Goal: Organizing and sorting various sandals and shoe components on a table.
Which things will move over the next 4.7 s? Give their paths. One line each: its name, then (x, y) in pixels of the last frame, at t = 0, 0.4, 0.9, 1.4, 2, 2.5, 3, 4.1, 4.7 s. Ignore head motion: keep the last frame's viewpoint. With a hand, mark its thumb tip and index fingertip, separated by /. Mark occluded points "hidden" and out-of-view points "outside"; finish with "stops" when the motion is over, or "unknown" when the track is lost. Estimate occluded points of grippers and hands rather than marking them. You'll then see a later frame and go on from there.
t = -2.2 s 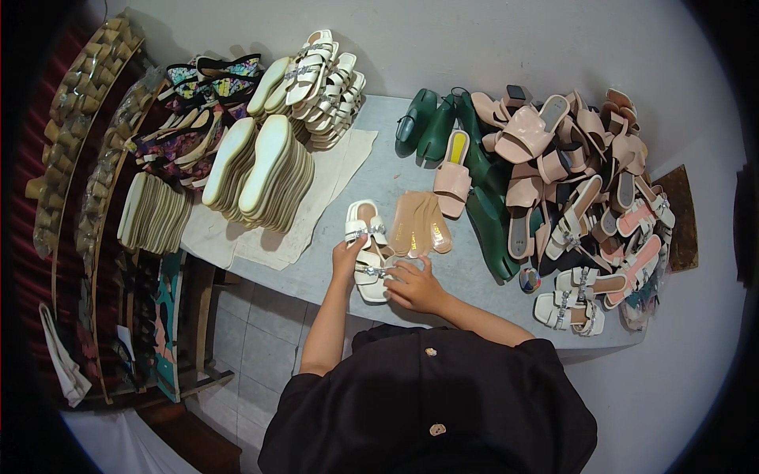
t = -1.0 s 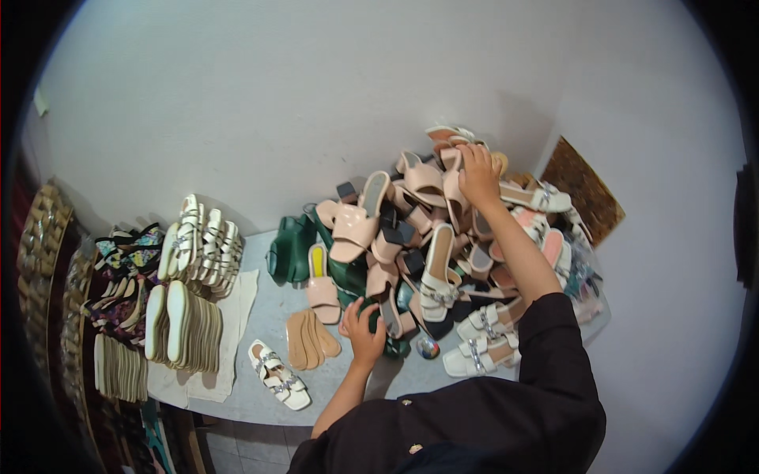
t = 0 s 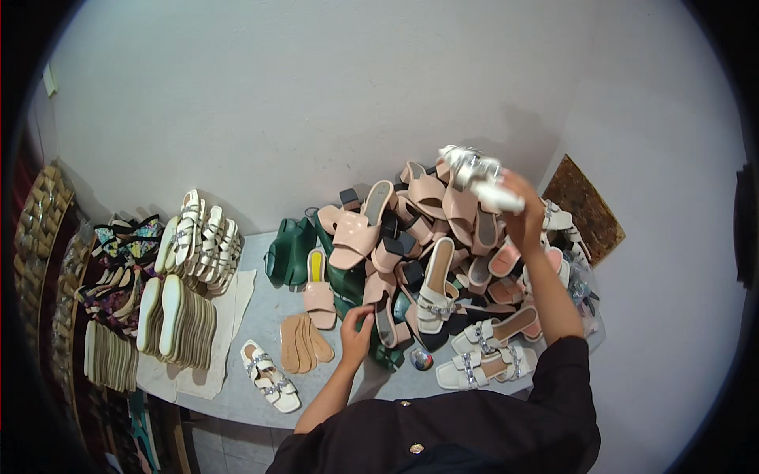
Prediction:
nested pair of white jeweled sandals: (480, 178) (364, 313) (354, 316) (276, 361) (265, 374) (265, 372) (265, 372) (265, 372) hidden
nested pair of white jeweled sandals: (484, 369) (484, 369) (484, 369) (484, 369) (484, 369) (484, 369) (488, 368) (339, 344) (256, 367)
left hand: (371, 317)/(371, 308) (344, 312)/(371, 302) (340, 341)/(363, 324) (277, 380)/(289, 375) (252, 388)/(250, 387) (337, 354)/(335, 347) (442, 389)/(447, 358) (316, 383)/(304, 368) (278, 410)/(253, 400)
right hand: (497, 203)/(498, 189) (420, 348)/(398, 333) (368, 379)/(383, 336) (303, 403)/(294, 368) (296, 403)/(285, 383) (421, 362)/(423, 347) (516, 356)/(536, 349) (371, 339)/(383, 307) (278, 391)/(274, 364)

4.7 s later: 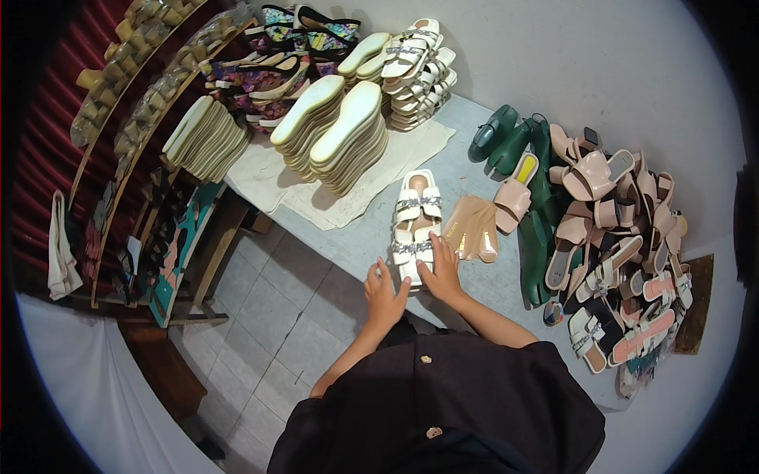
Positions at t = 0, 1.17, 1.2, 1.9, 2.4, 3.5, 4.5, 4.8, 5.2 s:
white jeweled sandal: hidden (570, 340) (573, 343) (603, 231) (579, 228) (593, 250) (449, 261) (420, 247) (416, 252)
white jeweled sandal: hidden hidden hidden hidden (649, 173) (594, 312) (442, 202) (424, 198) (417, 203)
left hand: (407, 282)/(384, 259) (567, 313)/(578, 301) (568, 312)/(579, 300) (589, 230)/(583, 215) (563, 228)/(558, 216) (564, 235)/(584, 230) (409, 204)/(433, 197) (409, 207)/(401, 199) (397, 229)/(396, 220)
right hand: (419, 263)/(433, 234) (574, 373)/(582, 365) (577, 374)/(585, 367) (658, 229)/(656, 221) (660, 201)/(659, 194) (589, 305)/(591, 301) (459, 279)/(470, 254) (422, 264)/(442, 252) (426, 275)/(456, 253)

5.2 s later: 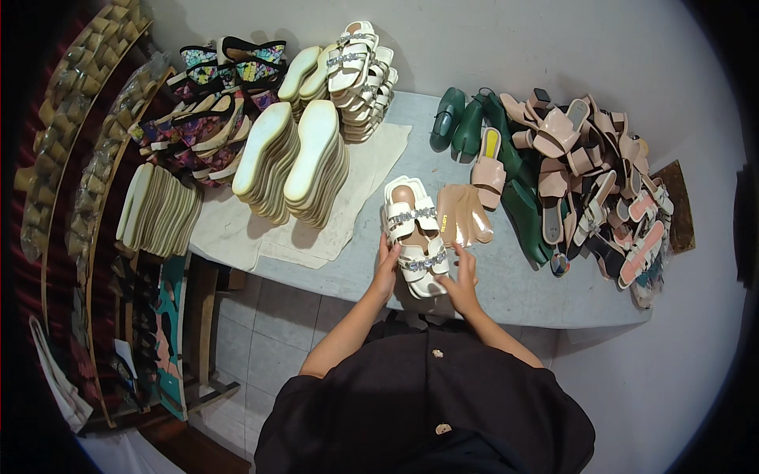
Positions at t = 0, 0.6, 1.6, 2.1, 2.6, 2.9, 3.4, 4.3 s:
white jeweled sandal: (421, 258) (421, 253) (403, 126) (397, 118) (406, 112) stops
white jeweled sandal: (408, 211) (412, 205) (409, 90) (408, 85) (416, 83) stops
left hand: (394, 243)/(385, 233) (404, 240)/(402, 231) (400, 133)/(381, 122) (389, 133)/(369, 122) (418, 185)/(402, 160) (459, 189)/(454, 173) (559, 212)/(557, 200) (599, 254)/(599, 276)
right hand: (437, 277)/(456, 246) (440, 246)/(434, 236) (419, 141)/(417, 143) (418, 145)/(420, 145) (547, 244)/(545, 239) (597, 260)/(594, 256) (650, 234)/(657, 230) (615, 273)/(617, 262)

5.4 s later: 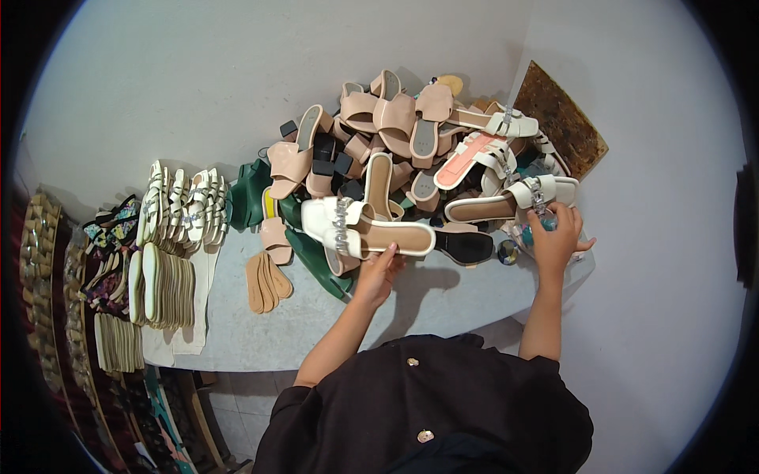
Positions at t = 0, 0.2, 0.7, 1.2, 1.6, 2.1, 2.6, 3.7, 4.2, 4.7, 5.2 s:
white jeweled sandal: (365, 230) (379, 253) (387, 282) (388, 285) (409, 285) (411, 286) (405, 293) (405, 293) (405, 293) hidden hidden
white jeweled sandal: (515, 199) (513, 217) (459, 254) (427, 260) (441, 268) (442, 277) (442, 277) (442, 277) (442, 277) hidden hidden
white sandal with pink insole: (475, 201) (475, 201) (475, 201) (475, 201) (475, 201) (475, 201) (497, 194) hidden hidden hidden hidden
white jeweled sandal: hidden hidden hidden hidden hidden hidden hidden (410, 256) (404, 263) (402, 274) (407, 277)
white jeweled sandal: hidden hidden hidden hidden hidden hidden (510, 169) (498, 224) (453, 230) (450, 252) (451, 274)
left hand: (393, 248)/(400, 245) (424, 284)/(426, 273) (376, 309)/(371, 259) (400, 308)/(381, 265) (412, 307)/(407, 267) (402, 314)/(407, 267) (396, 282)/(393, 253) (392, 278)/(394, 270) (390, 274)/(392, 264) (395, 284)/(393, 267) (400, 284)/(380, 263)
right hand: (530, 216)/(544, 211) (531, 229)/(544, 228) (473, 259)/(485, 255) (428, 274)/(440, 267) (438, 284)/(446, 276) (491, 222)/(494, 189) (515, 212)/(505, 190) (511, 232)/(520, 221) (450, 250)/(461, 236) (477, 248)/(484, 225) (468, 270)/(477, 255)

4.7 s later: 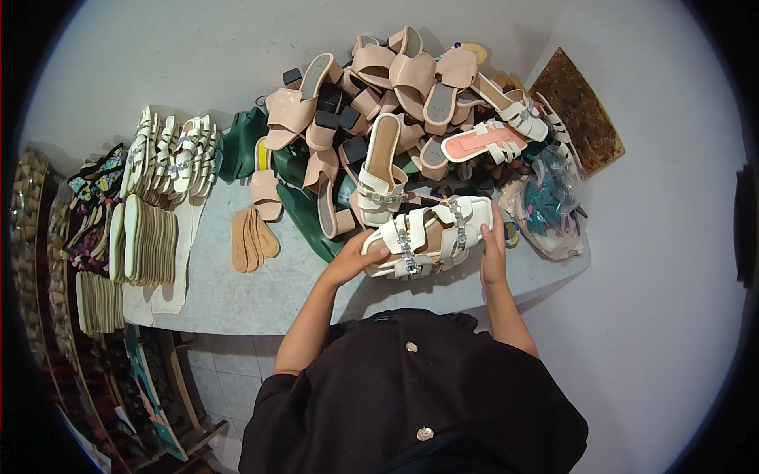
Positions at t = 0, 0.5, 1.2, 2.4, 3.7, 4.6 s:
white sandal with pink insole: (483, 142) (483, 142) (483, 142) (494, 131) hidden hidden
white jeweled sandal: (400, 244) (402, 247) (396, 251) (403, 260) hidden hidden
white jeweled sandal: (454, 226) (450, 249) (448, 251) (452, 261) hidden hidden
white jeweled sandal: (381, 169) (381, 169) (381, 169) (380, 168) (399, 256) (401, 261)
left hand: (392, 255)/(390, 236) (395, 254)/(376, 229) (380, 253)/(368, 236) (383, 208)/(355, 179) (384, 272)/(403, 233) (402, 258)/(406, 234)
right hand: (483, 226)/(491, 203) (465, 247)/(477, 233) (461, 248)/(470, 249) (510, 149)/(512, 137) (430, 227)/(433, 212) (519, 128)/(511, 136)

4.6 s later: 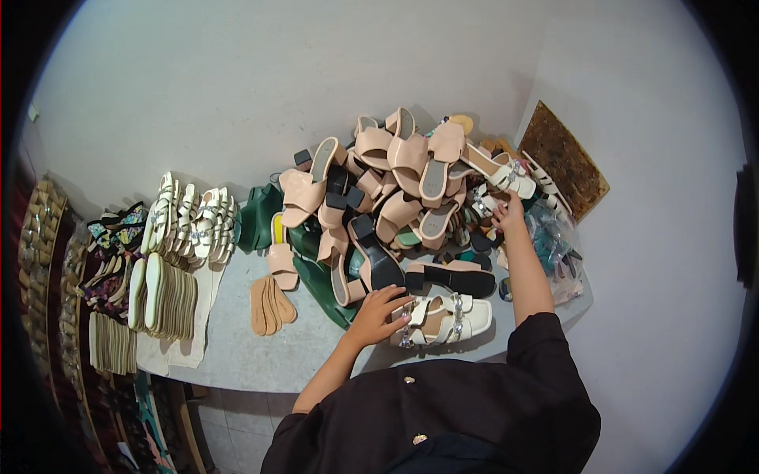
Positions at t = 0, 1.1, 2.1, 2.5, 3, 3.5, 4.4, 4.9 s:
white jeweled sandal: (500, 172) (514, 188) (466, 261) (470, 298) (462, 307) (462, 311) (472, 310) (397, 271)
white jeweled sandal: (484, 203) (488, 206) (405, 278) (409, 307) (413, 315) (405, 320) (421, 343) (363, 335)
left hand: (409, 321)/(412, 299) (376, 295)/(380, 283) (385, 278)/(380, 263) (385, 296)/(381, 277) (397, 312)/(391, 296) (401, 309)/(395, 294) (420, 344)/(440, 318) (372, 346)/(386, 282)
right hand: (511, 189)/(505, 197) (522, 196)/(528, 198) (479, 270)/(509, 254) (493, 290)/(507, 268) (481, 305)/(492, 287) (498, 317)/(513, 309) (465, 344)/(458, 333) (442, 315)/(436, 293)

